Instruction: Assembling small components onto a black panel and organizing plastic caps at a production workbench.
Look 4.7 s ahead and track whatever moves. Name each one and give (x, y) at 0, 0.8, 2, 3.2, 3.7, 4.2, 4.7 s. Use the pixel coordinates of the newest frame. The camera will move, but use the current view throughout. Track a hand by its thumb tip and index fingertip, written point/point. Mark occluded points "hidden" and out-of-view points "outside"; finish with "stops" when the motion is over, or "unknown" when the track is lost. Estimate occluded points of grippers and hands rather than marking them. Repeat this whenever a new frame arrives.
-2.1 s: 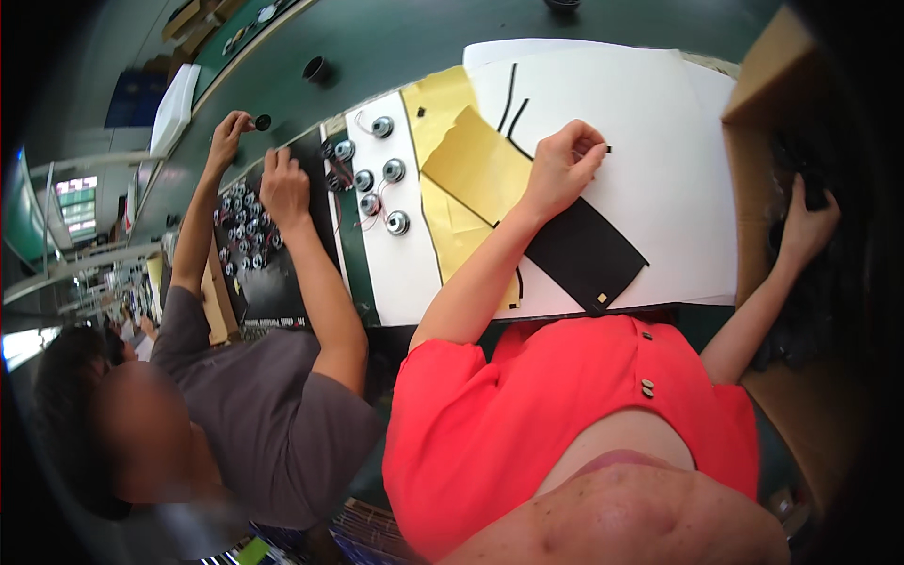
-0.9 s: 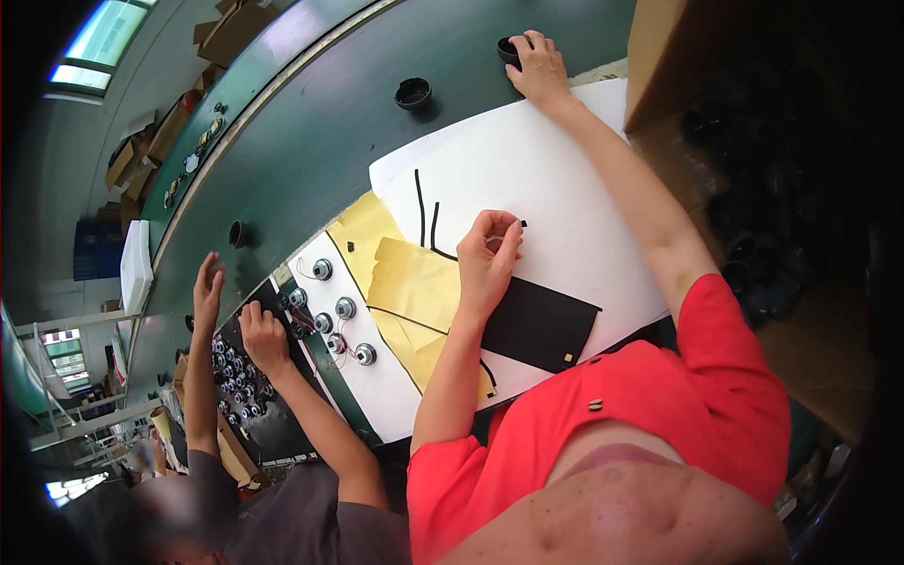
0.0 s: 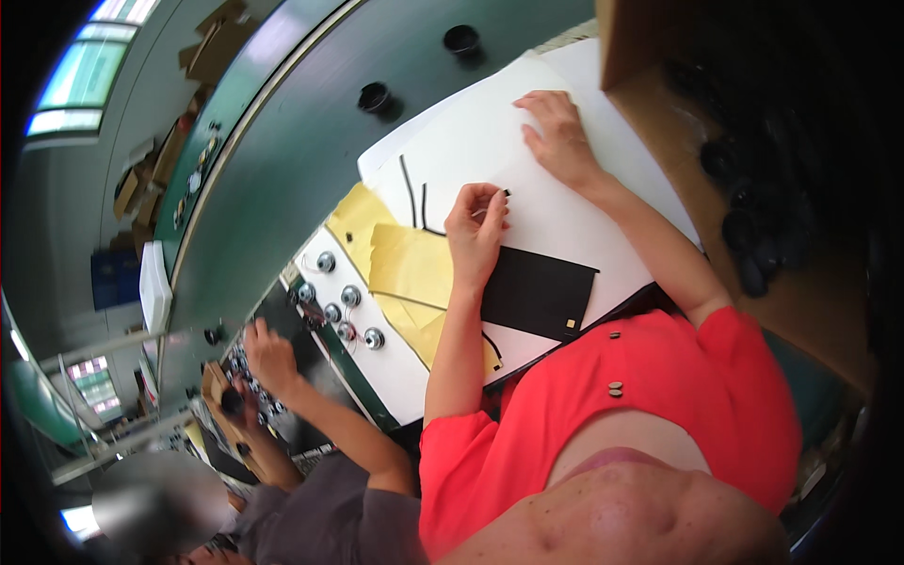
black plastic cap: hidden hidden (575, 113) (537, 141) stops
right hand: (528, 129)/(519, 108) (602, 104)/(605, 97) (591, 126)/(593, 118) (543, 106)/(533, 100) (562, 94)/(548, 92) (564, 86)/(555, 87) (565, 87)/(556, 85)

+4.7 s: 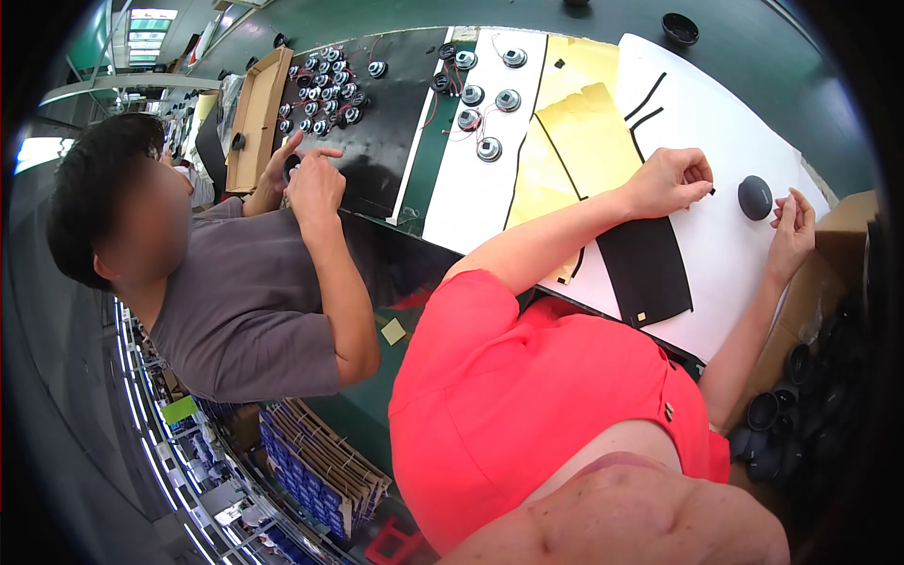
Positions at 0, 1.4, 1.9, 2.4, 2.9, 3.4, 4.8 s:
black plastic cap: (756, 198) (760, 188) (780, 192) (774, 197) (777, 200) (769, 188) (666, 22)
small black foam pad: (712, 192) (702, 185) (711, 189) (712, 192) (711, 192) (706, 188) (697, 181)
left hand: (709, 188)/(705, 186) (699, 183)/(697, 182) (706, 187)/(703, 184) (707, 191)/(703, 187) (708, 192)/(704, 189) (702, 186)/(699, 183) (694, 179)/(690, 177)
right hand: (791, 199)/(787, 189) (750, 189)/(774, 169) (776, 187)/(785, 174) (793, 197)/(792, 185) (789, 198)/(795, 187) (760, 184)/(788, 176) (827, 285)/(832, 291)

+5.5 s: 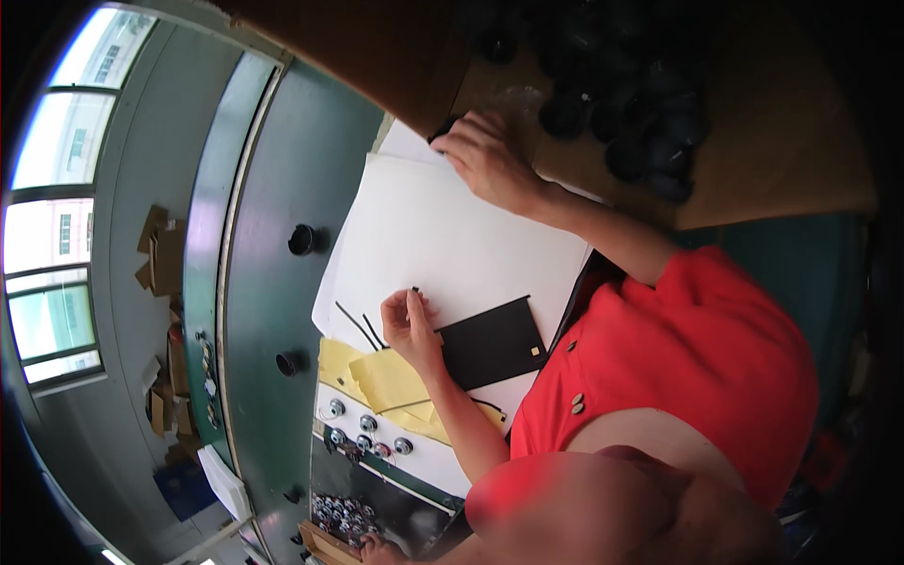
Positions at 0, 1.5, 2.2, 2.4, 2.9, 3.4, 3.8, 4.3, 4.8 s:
black plastic cap: (444, 134) (405, 191) (404, 189) (403, 191) (404, 191) (395, 195) (392, 196) (388, 195) (382, 197)
left hand: (411, 294)/(411, 295) (422, 279)/(423, 280) (419, 282)/(422, 283) (419, 283)/(422, 283) (423, 280)/(424, 280) (417, 287)/(417, 285) (421, 288)/(420, 288) (424, 290)/(424, 291) (429, 293)/(427, 292)
right hand: (455, 156)/(439, 151) (419, 178)/(393, 154) (420, 178)/(398, 148) (420, 180)/(398, 149) (421, 180)/(402, 150) (420, 190)/(400, 156) stops

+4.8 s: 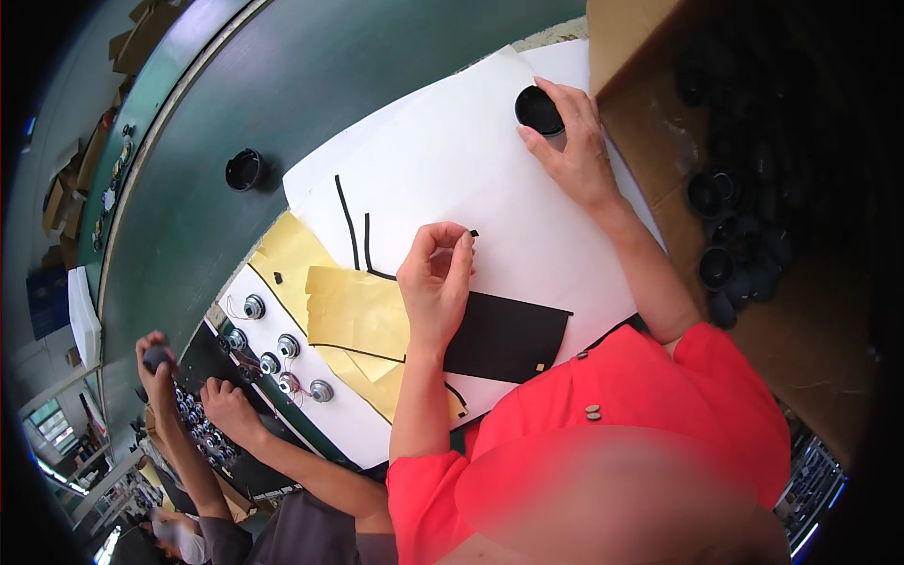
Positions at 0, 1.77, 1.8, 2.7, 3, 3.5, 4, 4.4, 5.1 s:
black plastic cap: (540, 110) (538, 89) (531, 86) (415, 24) (333, 70) stops
black plastic cap: hidden hidden hidden hidden hidden hidden hidden (675, 82) (526, 113)
small black foam pad: (473, 233) (475, 211) (474, 212) (468, 219) (461, 220) (453, 220) (456, 217) (448, 220) (458, 216)
left hand: (467, 240)/(463, 235) (469, 217)/(465, 216) (468, 218)/(464, 216) (464, 225)/(461, 221) (457, 225)/(456, 223) (450, 224)/(448, 222) (449, 222)/(446, 222) (443, 223)/(440, 223) (454, 220)/(450, 218)
right hand: (526, 132)/(541, 83) (523, 105)/(539, 63) (518, 104)/(533, 61) (423, 43)/outside (468, 95)/(471, 67) (603, 127)/(606, 112) (664, 89)/(681, 81) (650, 86)/(661, 78) (524, 137)/(537, 119)

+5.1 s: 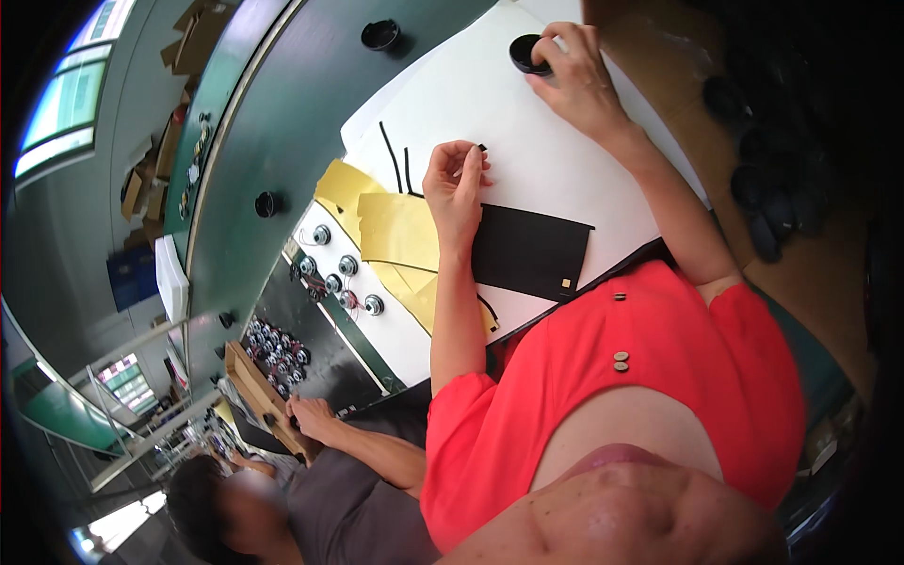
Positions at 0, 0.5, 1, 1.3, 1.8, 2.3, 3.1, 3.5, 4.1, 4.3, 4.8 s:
black plastic cap: (530, 54) (538, 55) (548, 46) (550, 45) (550, 50) (541, 58) (535, 72) (536, 72) (531, 72) (534, 73) (506, 31)
small black foam pad: (482, 147) (489, 145) (488, 141) (484, 140) (477, 135) (459, 90) hidden hidden hidden hidden hidden
left hand: (477, 150)/(476, 149) (485, 151)/(484, 148) (486, 145)/(484, 146) (480, 145)/(479, 146) (472, 139)/(472, 141) (451, 93)/(453, 93) outside outside outside outside (416, 44)/(416, 39)
right hand: (534, 76)/(539, 57) (529, 74)/(532, 33) (537, 63)/(536, 21) (534, 63)/(539, 22) (538, 67)/(544, 26) (535, 77)/(539, 31) (534, 90)/(540, 39) (535, 90)/(540, 37) (530, 88)/(535, 37) (533, 90)/(537, 39) (503, 48)/(504, 9)

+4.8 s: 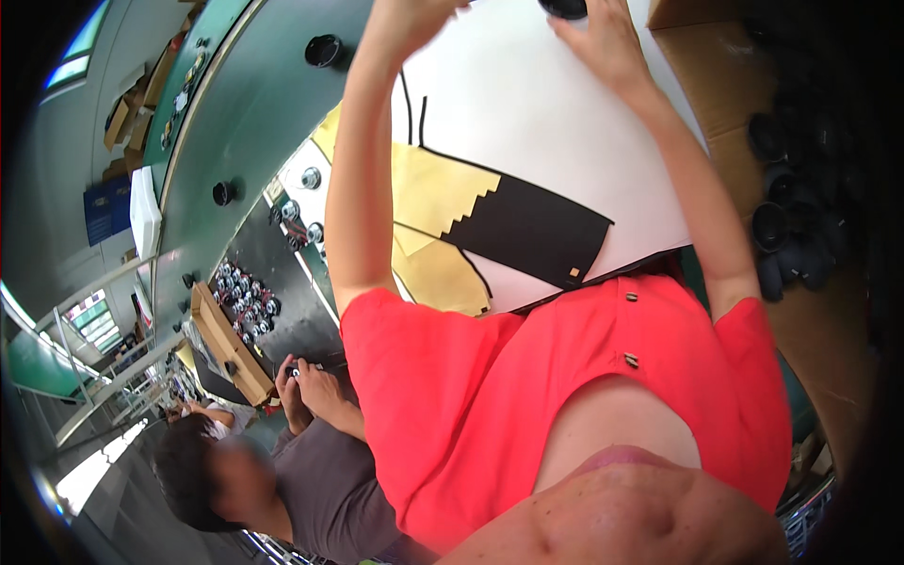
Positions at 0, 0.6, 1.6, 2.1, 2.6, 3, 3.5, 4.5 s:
black plastic cap: (564, 6) hidden hidden hidden outside stops
black plastic cap: hidden hidden hidden hidden hidden hidden (704, 101) (600, 70)
small black foam pad: hidden hidden hidden hidden (483, 181) (529, 151) (533, 141) (522, 136)
left hand: outside (497, 188)/(491, 176) (503, 188)/(496, 185) (494, 184)/(490, 185) (478, 179)/(476, 183) (523, 148)/(523, 147) (528, 141)/(531, 143) (515, 134)/(514, 136)
right hand: (560, 20)/outside outside (535, 174)/(518, 134) (527, 182)/(516, 138) (518, 183)/(512, 142) (707, 118)/(720, 91) (704, 122)/(696, 95) (595, 102)/(600, 83)

